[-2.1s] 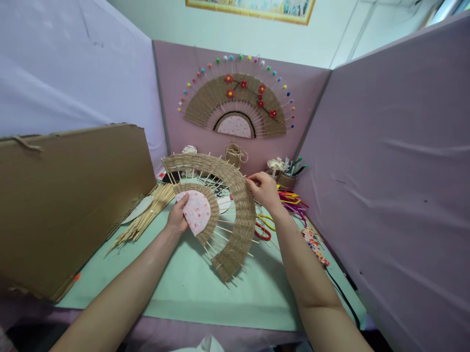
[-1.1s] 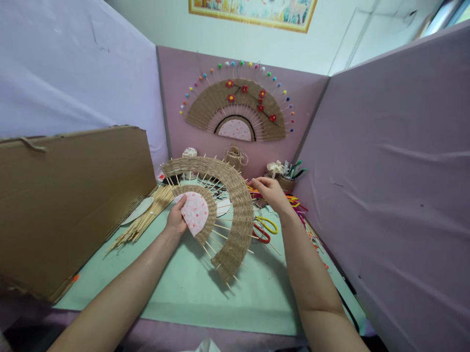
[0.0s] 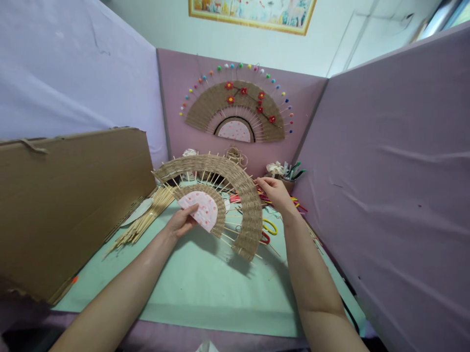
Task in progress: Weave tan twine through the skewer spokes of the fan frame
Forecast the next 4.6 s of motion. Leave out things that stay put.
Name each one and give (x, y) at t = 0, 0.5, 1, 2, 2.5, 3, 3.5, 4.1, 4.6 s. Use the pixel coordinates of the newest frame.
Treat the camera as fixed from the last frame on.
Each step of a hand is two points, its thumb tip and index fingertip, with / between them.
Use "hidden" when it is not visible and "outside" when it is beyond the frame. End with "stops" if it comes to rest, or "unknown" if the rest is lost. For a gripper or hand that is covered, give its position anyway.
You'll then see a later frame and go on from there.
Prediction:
twine-woven skewer fan frame: (213, 196) (212, 195) (211, 193) (208, 191) (209, 192) (216, 200) (218, 201) (220, 205) (227, 221)
tan twine strand: (256, 181) (255, 181) (258, 181) (257, 186) (261, 186) (262, 181) (265, 180) (270, 173) (258, 175)
left hand: (198, 206)/(201, 198) (198, 204)/(199, 196) (195, 204)/(198, 197) (196, 204)/(197, 196) (195, 204)/(197, 197) (201, 209)/(203, 203) (202, 210)/(204, 202) (202, 210)/(205, 204) (206, 219)/(209, 216)
right hand: (257, 180)/(253, 184) (257, 182)/(253, 183) (261, 182)/(257, 182) (260, 188)/(256, 187) (266, 187)/(264, 189) (265, 180)/(259, 186) (266, 178)/(264, 184) (276, 174)/(272, 179) (266, 172)/(257, 177)

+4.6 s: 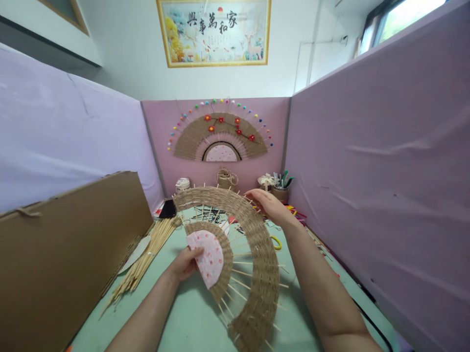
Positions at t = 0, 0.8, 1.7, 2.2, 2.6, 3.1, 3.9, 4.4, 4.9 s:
right hand: (252, 191)/(246, 196) (250, 197)/(249, 202) (251, 196)/(249, 199) stops

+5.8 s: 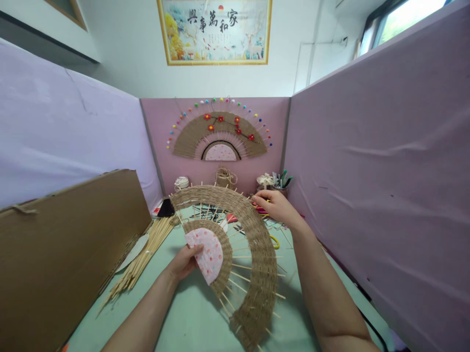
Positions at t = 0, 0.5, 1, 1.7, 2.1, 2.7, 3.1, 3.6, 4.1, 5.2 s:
twine-woven skewer fan frame: (225, 243) (223, 240) (222, 238) (219, 234) (219, 233) (218, 231) (216, 229) (215, 228) (213, 225) (212, 224)
left hand: (205, 246)/(208, 242) (205, 243)/(208, 240) (203, 243)/(206, 240) (201, 241)/(205, 234) (201, 239)/(204, 232) (201, 239)/(203, 231) (200, 238)/(202, 231) (198, 237)/(200, 229) (196, 236)/(198, 228) (195, 235)/(197, 227)

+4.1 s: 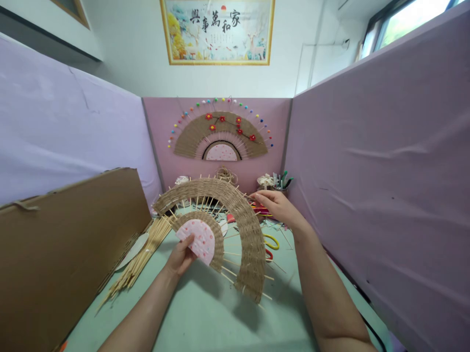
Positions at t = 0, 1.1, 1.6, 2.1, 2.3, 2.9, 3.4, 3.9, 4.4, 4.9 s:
twine-woven skewer fan frame: (213, 225) (212, 224) (211, 223) (209, 221) (209, 222) (209, 221) (208, 220) (207, 220) (205, 216) (202, 214)
tan twine strand: (251, 197) (250, 197) (250, 198) (252, 201) (251, 201) (250, 202) (250, 202) (249, 202) (249, 204) (250, 207)
right hand: (255, 196)/(249, 200) (254, 197)/(247, 201) (254, 198)/(249, 203) (254, 202)/(250, 204) (255, 202)/(250, 204) (252, 203)/(249, 205) (255, 202)/(251, 205) (253, 205)/(249, 204) (250, 206)/(248, 207) (251, 210)/(249, 212)

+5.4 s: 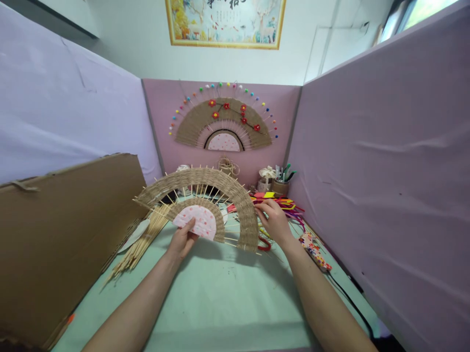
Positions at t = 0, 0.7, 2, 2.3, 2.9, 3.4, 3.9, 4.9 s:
twine-woven skewer fan frame: (203, 203) (201, 202) (202, 202) (200, 200) (196, 199) (201, 199) (198, 197) (195, 195)
tan twine strand: (255, 205) (258, 207) (258, 212) (257, 212) (254, 213) (259, 212) (260, 209) (264, 207)
right hand: (257, 209)/(252, 208) (261, 210)/(256, 208) (258, 214)/(257, 215) (258, 214)/(257, 213) (255, 214)/(254, 217) (258, 211)/(258, 213) (262, 211)/(259, 211) (266, 207)/(258, 208)

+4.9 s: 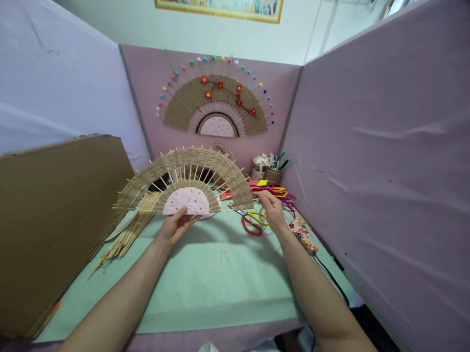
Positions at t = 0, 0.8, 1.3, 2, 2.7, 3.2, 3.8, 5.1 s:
twine-woven skewer fan frame: (187, 182) (182, 182) (181, 182) (182, 182) (184, 184) (190, 187) (196, 192) (194, 192)
tan twine strand: (258, 195) (254, 197) (250, 199) (250, 200) (251, 203) (251, 212) (254, 210) (251, 204)
right hand: (260, 194)/(252, 195) (255, 196)/(251, 198) (251, 200)/(248, 201) (249, 200)/(247, 199) (251, 202)/(255, 205) (253, 215)/(252, 216) (255, 214)/(252, 214) (252, 205)/(251, 207)

